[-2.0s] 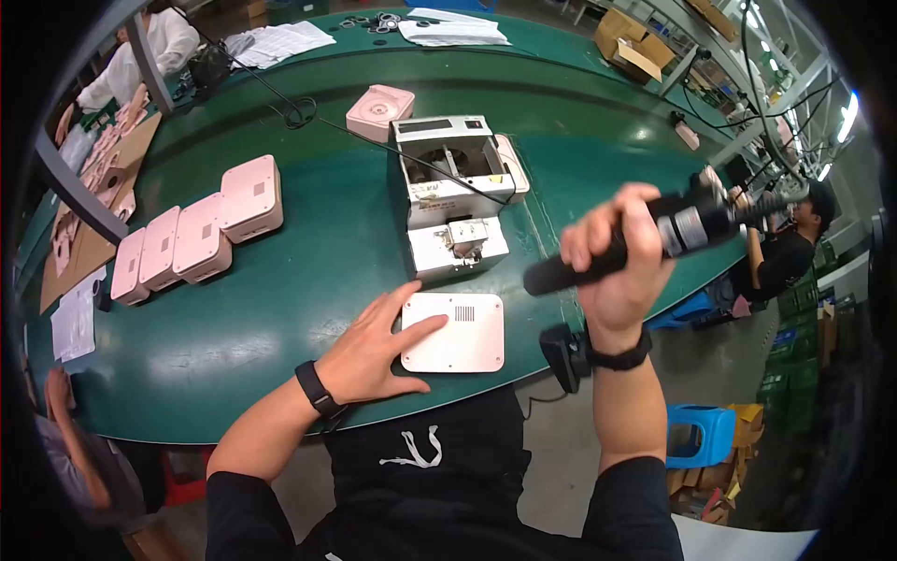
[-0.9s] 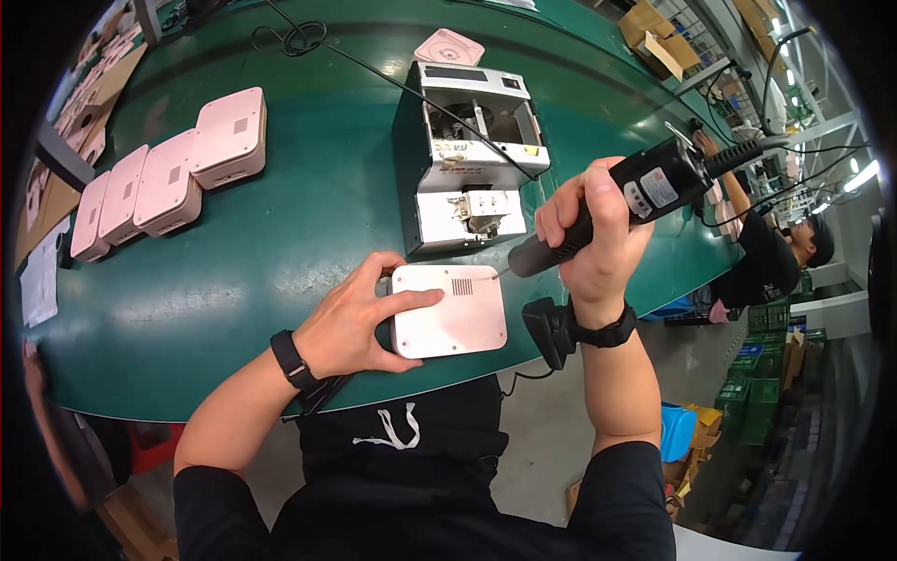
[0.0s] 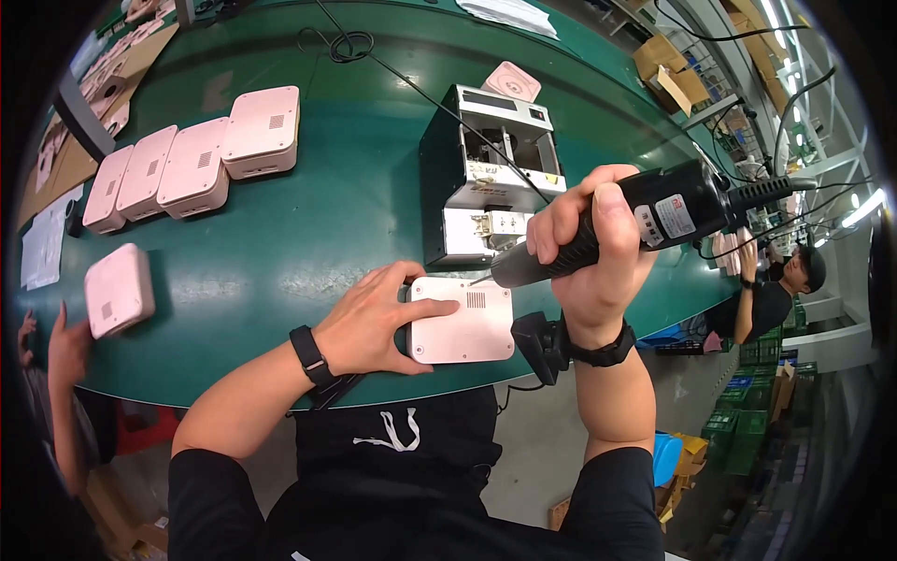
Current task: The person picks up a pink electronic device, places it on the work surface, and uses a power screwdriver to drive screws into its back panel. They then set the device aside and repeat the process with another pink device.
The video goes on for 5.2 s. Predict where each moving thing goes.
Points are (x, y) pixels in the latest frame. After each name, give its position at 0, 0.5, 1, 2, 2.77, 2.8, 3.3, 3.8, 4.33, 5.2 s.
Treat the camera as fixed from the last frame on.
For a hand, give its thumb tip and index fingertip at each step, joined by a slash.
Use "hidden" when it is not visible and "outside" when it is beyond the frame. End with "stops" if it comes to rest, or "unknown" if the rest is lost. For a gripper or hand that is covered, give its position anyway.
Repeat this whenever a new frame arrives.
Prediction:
black power screwdriver: (631, 222) (586, 204) (642, 201) (507, 226) (640, 226) (649, 239) (644, 300) (652, 269) (645, 261) (587, 351)
pink electronic device: (461, 320) (460, 319) (460, 327) (438, 327) (454, 314) (453, 312) (461, 312) (455, 312) stops
left hand: (426, 366)/(455, 310) (427, 366)/(455, 308) (427, 369)/(456, 311) (426, 373)/(459, 316) (418, 357)/(444, 299) stops
right hand: (601, 188)/(586, 190) (549, 186)/(542, 184) (632, 161)/(617, 158) (427, 226)/(436, 209) (626, 192)/(610, 194) (626, 203)/(608, 205) (631, 281)/(616, 271) (634, 242)/(619, 233) (631, 224)/(609, 213) (520, 357)/(540, 312)

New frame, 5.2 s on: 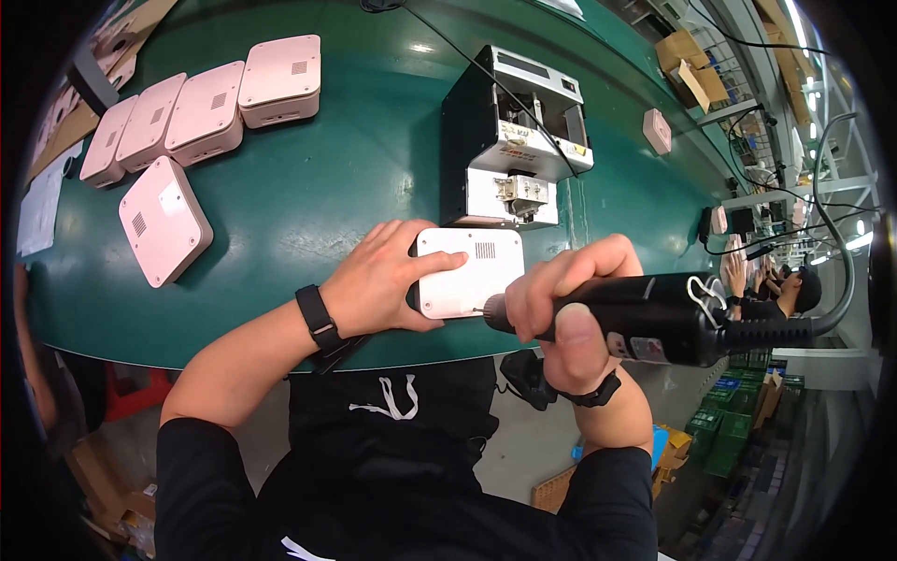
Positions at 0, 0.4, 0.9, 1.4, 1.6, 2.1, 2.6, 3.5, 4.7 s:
black power screwdriver: (624, 317) (690, 206) (636, 312) (562, 305) (542, 305) (707, 302) (641, 284) (636, 264) (641, 197)
pink electronic device: (471, 272) (475, 276) (465, 272) (456, 275) (454, 270) (444, 345) (424, 78) (547, 12) (547, 12)
pink electronic device: (164, 222) (164, 222) (164, 222) (164, 222) (164, 222) (164, 222) (164, 222) (393, 262) (462, 276)
left hand: (432, 318)/(462, 260) (432, 320)/(462, 261) (437, 316)/(465, 258) (437, 316)/(463, 259) (437, 315)/(460, 258) (389, 309)/(395, 261) (351, 99)/(379, 120) (382, 336)/(415, 291) (406, 318)/(447, 265)
right hand: (561, 316)/(575, 275) (690, 165)/(670, 152) (597, 308)/(580, 244) (464, 315)/(501, 256) (432, 323)/(476, 265) (721, 289)/(703, 261) (639, 261)/(634, 263) (629, 240)/(627, 239) (614, 168)/(612, 168)

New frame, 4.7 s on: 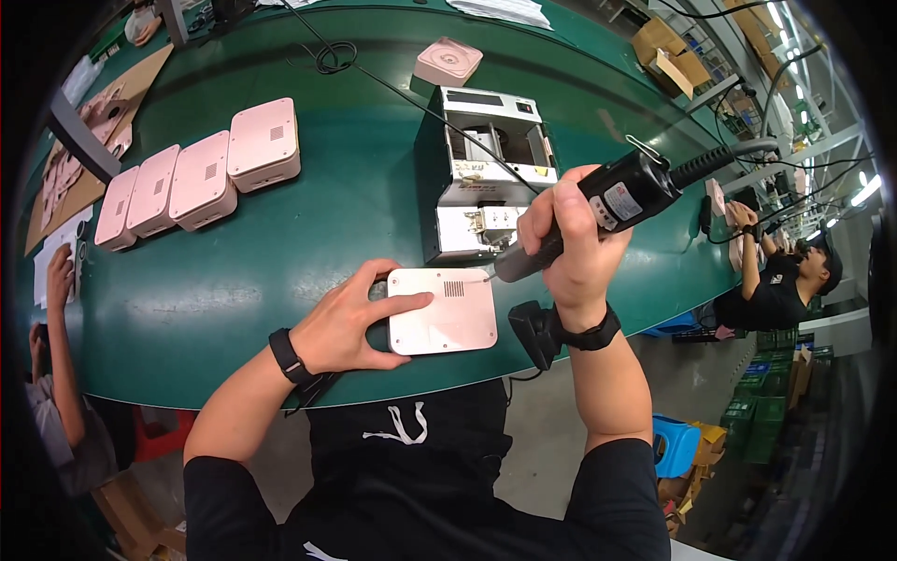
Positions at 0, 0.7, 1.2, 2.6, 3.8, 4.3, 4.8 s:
black power screwdriver: (596, 210) (644, 187) (593, 200) (564, 216) (652, 251) (631, 290) (652, 215)
pink electronic device: (442, 310) (469, 312) (475, 309) (489, 310) (451, 303) stops
left hand: (399, 353)/(429, 301) (427, 355)/(457, 301) (438, 354)/(468, 299) (461, 355)/(493, 299) (413, 345)/(440, 291) stops
right hand: (561, 187)/(562, 187) (609, 145)/(601, 147) (562, 174)/(558, 177) (506, 207)/(513, 201) (641, 217)/(618, 210) (608, 273)/(597, 260) (635, 176)/(622, 166)

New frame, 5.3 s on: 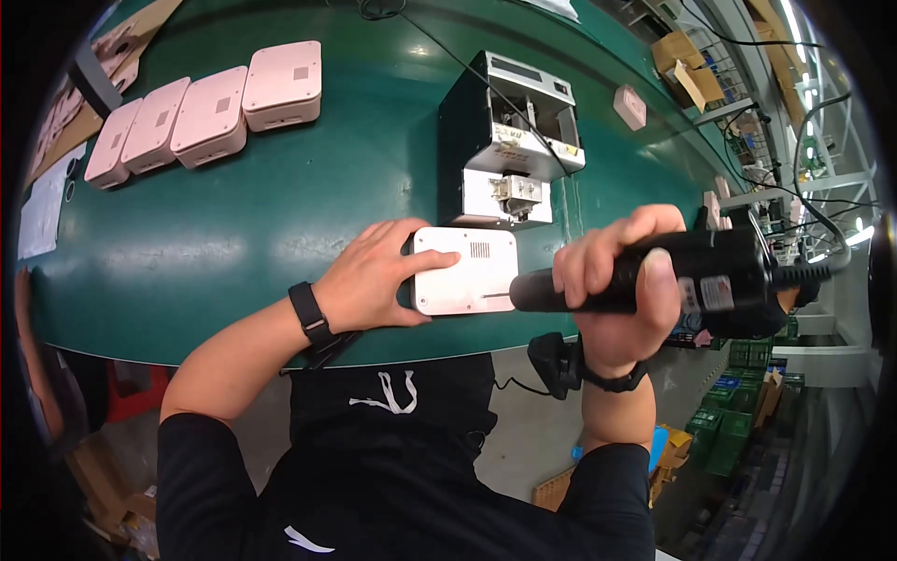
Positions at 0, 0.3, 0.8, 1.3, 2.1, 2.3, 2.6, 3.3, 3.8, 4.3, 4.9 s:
black power screwdriver: (659, 275) (615, 305) (613, 294) (649, 182) (478, 289) (464, 289) (429, 271) (643, 292) (625, 294) (635, 294) (689, 192)
pink electronic device: (465, 271) (465, 274) (464, 272) (465, 273) (445, 260) (532, 295) (553, 334) (452, 312) (479, 22) (523, 32) (523, 32)
pink electronic device: (283, 84) (283, 84) (283, 84) (283, 84) (283, 84) (283, 84) (283, 84) (283, 84) (283, 84) (334, 165) (470, 291)
left hand: (419, 312)/(455, 258) (422, 314)/(456, 260) (422, 316)/(455, 261) (423, 317)/(457, 263) (430, 310)/(449, 262) (442, 304)/(449, 256) (435, 320)/(448, 276) (301, 223)/(330, 243) (395, 86)/(379, 72) (325, 213)/(334, 144) (424, 334)/(468, 272)
right hand: (656, 252)/(630, 227) (586, 301)/(579, 261) (589, 287)/(582, 252) (648, 147)/(626, 143) (395, 298)/(423, 265) (391, 312)/(419, 263) (377, 305)/(402, 257) (628, 271)/(628, 274) (613, 273)/(612, 282) (616, 277)/(623, 277) (675, 152)/(666, 151)

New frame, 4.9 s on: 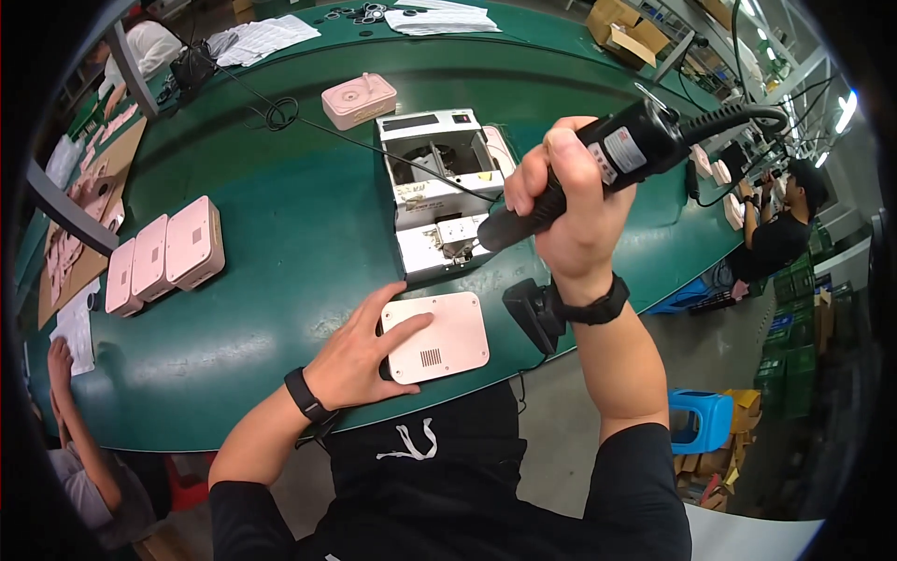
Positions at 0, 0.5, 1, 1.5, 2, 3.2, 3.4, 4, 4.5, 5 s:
black power screwdriver: (596, 168) (574, 196) (576, 218) (559, 212) (580, 202) (530, 206) (579, 181) (531, 200) (493, 211) (565, 173)
pink electronic device: (435, 337) (426, 327) (425, 327) (424, 326) (425, 329) (430, 327) (445, 322) (454, 319) (453, 320) (415, 323)
left hand: (414, 383)/(432, 319) (405, 369)/(425, 309) (407, 373)/(425, 310) (406, 371)/(425, 307) (408, 375)/(426, 311) (414, 370)/(430, 307) (428, 366)/(446, 303) (438, 365)/(458, 299) (438, 365)/(461, 302) (399, 367)/(411, 304)
right hand: (558, 135)/(554, 137) (538, 166)/(530, 173) (553, 195)/(540, 194) (535, 198)/(527, 198) (551, 174)/(540, 180) (482, 187)/(479, 191) (538, 156)/(526, 160) (472, 191)/(469, 186) (423, 215)/(434, 215) (535, 135)/(526, 139)

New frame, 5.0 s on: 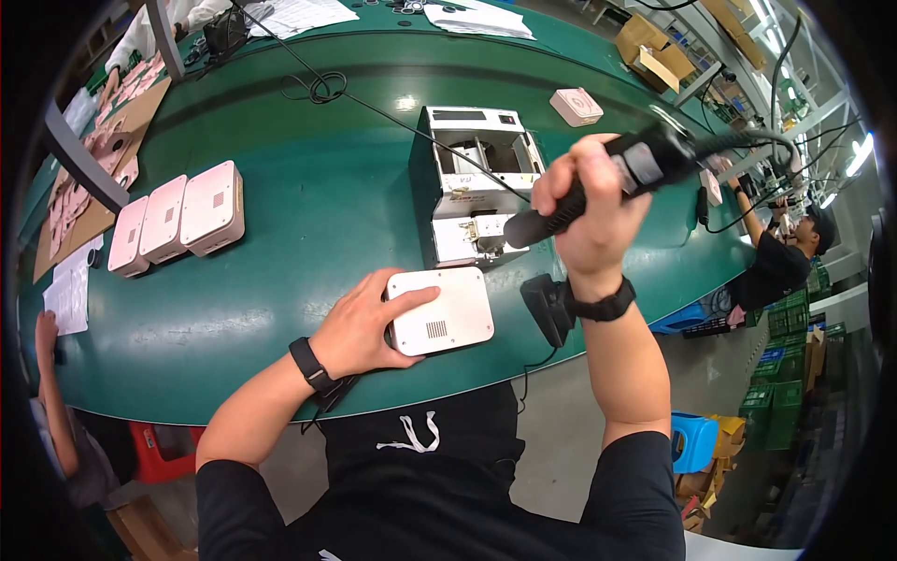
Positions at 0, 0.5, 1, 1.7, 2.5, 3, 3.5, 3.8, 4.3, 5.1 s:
black power screwdriver: (610, 182) (623, 266) (600, 280) (607, 234) (568, 315) (565, 316) (602, 178) (576, 304) (494, 342) (661, 305)
pink electronic device: (440, 310) (439, 309) (437, 309) (438, 309) (439, 309) (439, 308) (439, 308) (440, 306) (441, 307) (382, 334)
right hand: (589, 145)/(578, 147) (607, 243)/(586, 234) (575, 266)/(563, 257) (593, 203)/(574, 200) (542, 322)/(535, 287) (540, 321)/(532, 286) (602, 147)/(578, 147) (584, 282)/(543, 252) (429, 365)/(453, 302) (692, 291)/(660, 269)

